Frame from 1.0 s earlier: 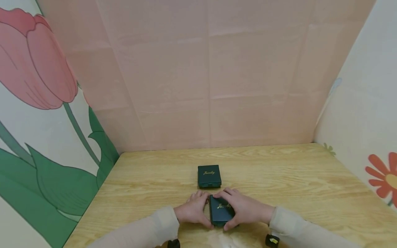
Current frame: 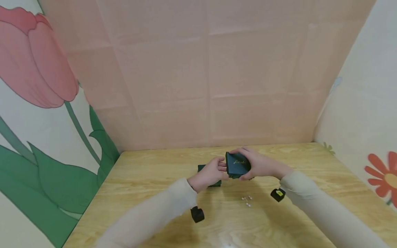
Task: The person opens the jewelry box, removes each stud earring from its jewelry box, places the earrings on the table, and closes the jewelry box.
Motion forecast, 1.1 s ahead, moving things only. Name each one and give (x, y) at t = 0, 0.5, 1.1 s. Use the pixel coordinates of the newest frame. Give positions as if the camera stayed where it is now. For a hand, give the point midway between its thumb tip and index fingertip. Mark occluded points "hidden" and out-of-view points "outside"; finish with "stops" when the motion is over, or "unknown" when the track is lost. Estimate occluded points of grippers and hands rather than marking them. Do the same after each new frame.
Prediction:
dark green jewelry box: (238, 165) (238, 168) (238, 174)
left hand: (236, 167) (241, 169) (240, 174)

